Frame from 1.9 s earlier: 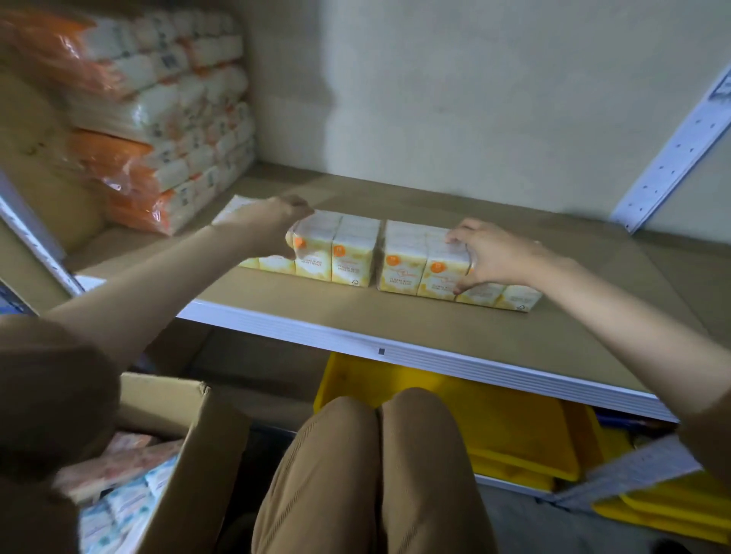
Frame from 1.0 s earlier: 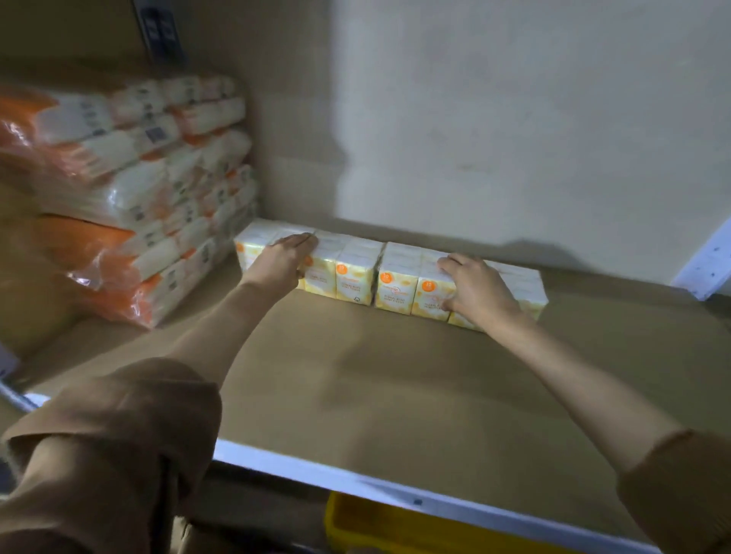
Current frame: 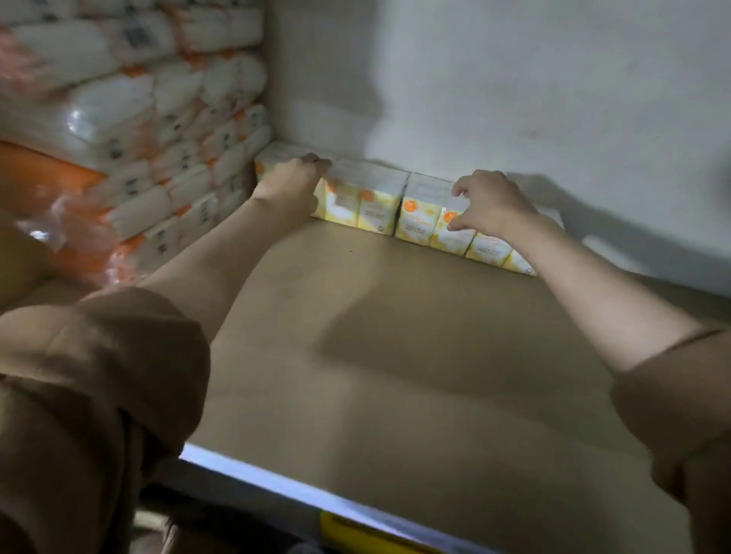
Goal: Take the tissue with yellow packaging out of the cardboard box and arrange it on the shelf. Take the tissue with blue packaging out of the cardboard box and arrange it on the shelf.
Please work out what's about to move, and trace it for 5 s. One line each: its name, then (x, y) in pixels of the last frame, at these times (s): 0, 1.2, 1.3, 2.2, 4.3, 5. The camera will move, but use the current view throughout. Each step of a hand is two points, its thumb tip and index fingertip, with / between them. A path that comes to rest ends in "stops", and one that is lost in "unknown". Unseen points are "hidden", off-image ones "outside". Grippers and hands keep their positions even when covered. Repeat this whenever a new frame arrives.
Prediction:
yellow tissue pack: (477, 226) hidden hidden hidden hidden (489, 238)
blue tissue pack: outside outside outside outside outside (666, 484)
left hand: (306, 194)/(326, 161) outside outside outside unknown
right hand: (448, 225)/(452, 190) outside outside outside outside (585, 480)/(612, 426)

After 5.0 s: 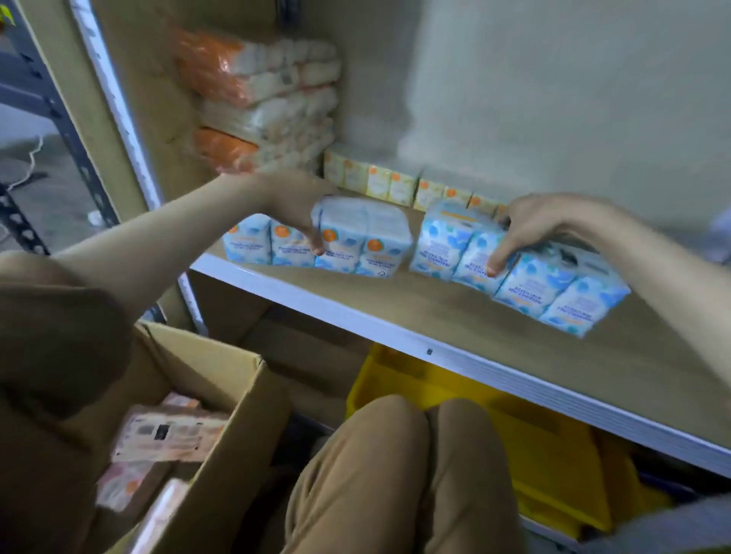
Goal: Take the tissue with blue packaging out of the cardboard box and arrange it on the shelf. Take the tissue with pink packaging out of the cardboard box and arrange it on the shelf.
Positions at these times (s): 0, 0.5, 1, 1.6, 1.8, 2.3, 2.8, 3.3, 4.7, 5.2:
blue tissue pack: hidden (344, 252) (342, 247) (341, 247) (341, 247) (339, 246) (340, 245) (343, 221) (351, 196) (355, 185)
blue tissue pack: (516, 270) (508, 287) (512, 286) (513, 221) (519, 233) (505, 277) (505, 273) (477, 243) (464, 203) (434, 221)
right hand: (485, 275)/(500, 254) (480, 303)/(499, 268) (448, 270)/(448, 272) (551, 164)/(561, 149) (577, 206)/(586, 196) (567, 298)/(593, 283) (518, 284)/(522, 256) (487, 256)/(493, 230) (444, 226)/(444, 214) (267, 291)/(263, 279)

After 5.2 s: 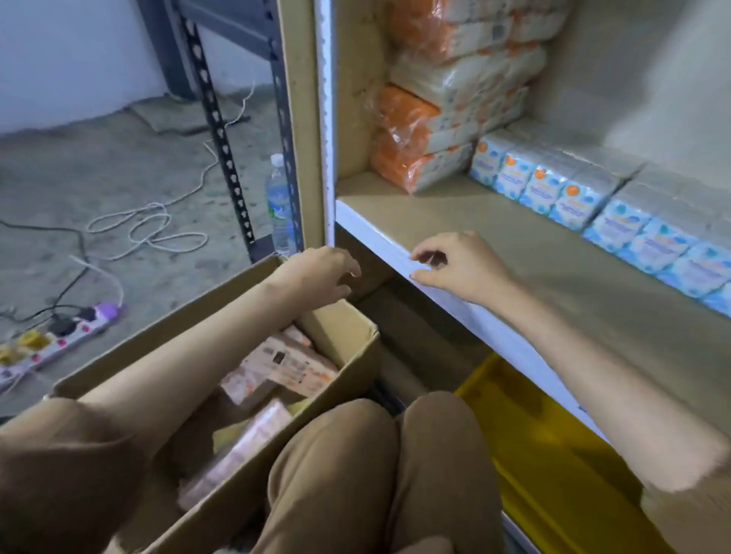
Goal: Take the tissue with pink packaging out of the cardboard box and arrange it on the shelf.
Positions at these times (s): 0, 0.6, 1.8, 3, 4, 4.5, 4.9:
pink tissue pack: (236, 452) (236, 452) (254, 462) (251, 463) (151, 399) (306, 330) (416, 281)
pink tissue pack: (292, 366) (292, 366) (287, 390) (297, 386) (308, 276) (511, 311) outside
left hand: (347, 286)/(359, 272) (219, 390)/(230, 377) (257, 468)/(244, 429) (258, 473)/(244, 434) (169, 404)/(179, 386) unknown
right hand: (410, 271)/(409, 256) (295, 340)/(295, 333) (292, 359)/(282, 366) (277, 393)/(281, 370) (278, 290)/(285, 283) unknown

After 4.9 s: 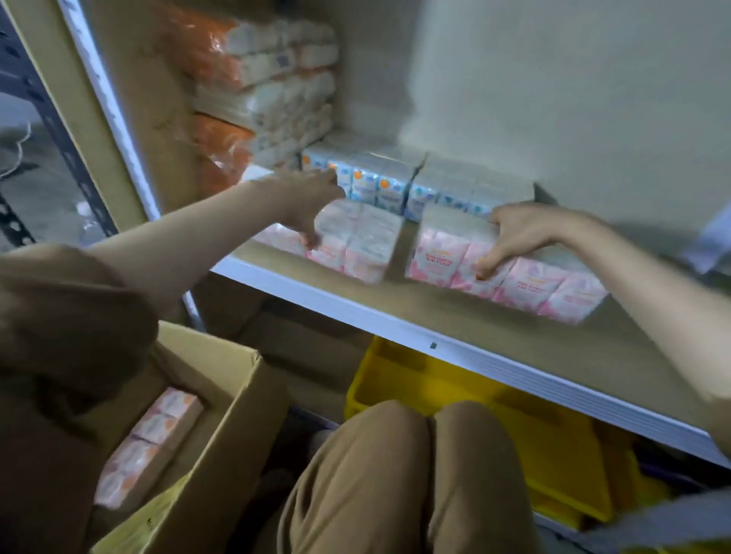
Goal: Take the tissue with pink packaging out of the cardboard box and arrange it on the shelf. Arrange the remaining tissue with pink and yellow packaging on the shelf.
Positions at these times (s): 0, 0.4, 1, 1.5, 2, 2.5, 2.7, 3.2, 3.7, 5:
pink tissue pack: (275, 292) (349, 230) (348, 211) (345, 196) (346, 195) (335, 190) stops
pink tissue pack: (507, 267) (489, 281) (481, 266) (472, 245) (473, 245) (454, 220) stops
pink tissue pack with orange dots: (148, 448) (148, 448) (148, 448) (148, 448) (148, 448) (148, 448) (148, 448) (148, 448) (156, 441) (149, 498)
yellow tissue pack: (143, 523) (143, 523) (143, 523) (143, 523) (143, 523) (143, 523) (143, 523) (143, 523) (143, 523) (190, 470)
right hand: (471, 277)/(491, 248) (468, 291)/(484, 239) (466, 262)/(466, 227) (457, 233)/(456, 207) (437, 228)/(447, 203) (225, 314)/(216, 302) (167, 372)/(160, 364) (158, 429)/(156, 425) (166, 465)/(173, 451) (203, 460)/(214, 442)

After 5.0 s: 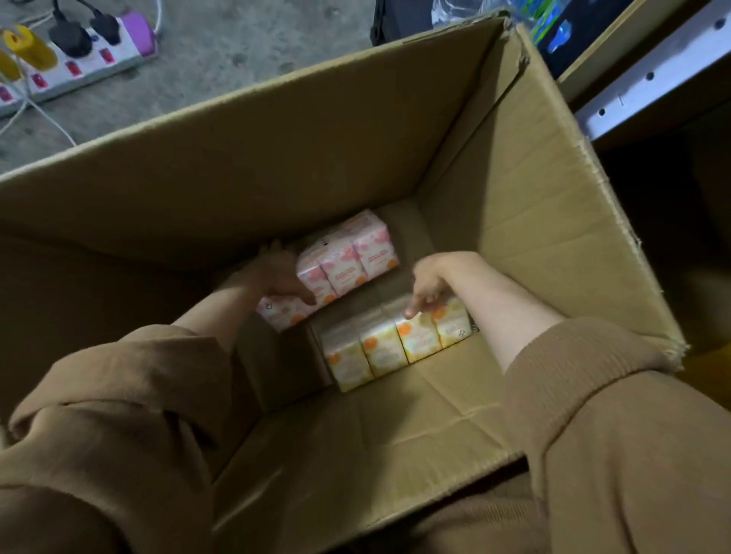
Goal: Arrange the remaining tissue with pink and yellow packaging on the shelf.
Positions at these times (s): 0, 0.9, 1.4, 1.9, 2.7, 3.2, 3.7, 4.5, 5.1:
pink tissue pack with orange dots: (328, 271) (331, 273) (326, 275) (272, 323) (88, 401) hidden hidden hidden hidden
yellow tissue pack: (395, 338) (387, 346) (399, 331) (440, 322) hidden hidden hidden hidden hidden
left hand: (315, 301)/(298, 249) (317, 303)/(297, 248) (314, 308)/(301, 270) (253, 352)/(251, 295) outside/(28, 283) unknown
right hand: (404, 320)/(427, 311) (401, 342)/(410, 320) (399, 340)/(413, 302) (441, 338)/(483, 316) unknown

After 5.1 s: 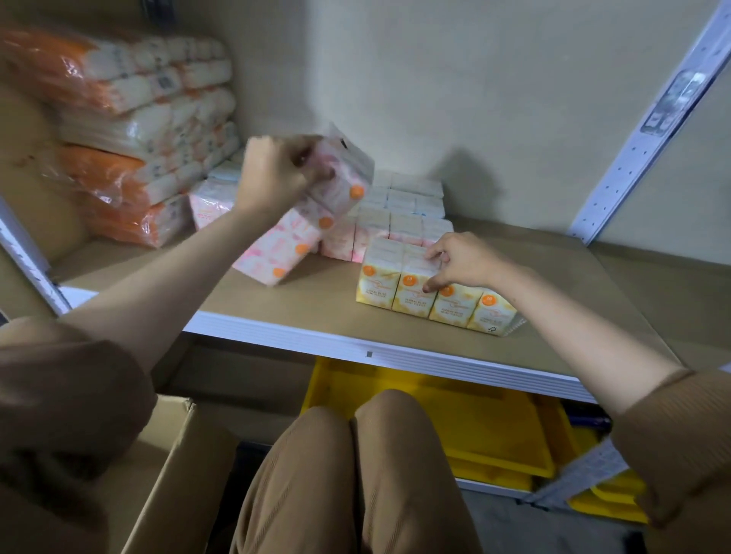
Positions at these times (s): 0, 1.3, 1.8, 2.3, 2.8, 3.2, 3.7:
pink tissue pack with orange dots: (304, 211) (232, 251) (239, 240) (235, 240) (234, 242) stops
yellow tissue pack: (437, 288) (422, 279) (388, 266) (382, 265) (379, 265) stops
left hand: (330, 166)/(321, 167) (225, 270)/(236, 230) (221, 259)/(238, 226) (220, 258)/(236, 225) (223, 250)/(240, 219) (278, 263)/(288, 245) (345, 320)/(350, 301)
right hand: (416, 289)/(422, 254) (412, 288)/(420, 259) (370, 272)/(376, 239) (366, 271)/(375, 246) (358, 270)/(368, 238) (375, 275)/(380, 259) (419, 310)/(420, 299)

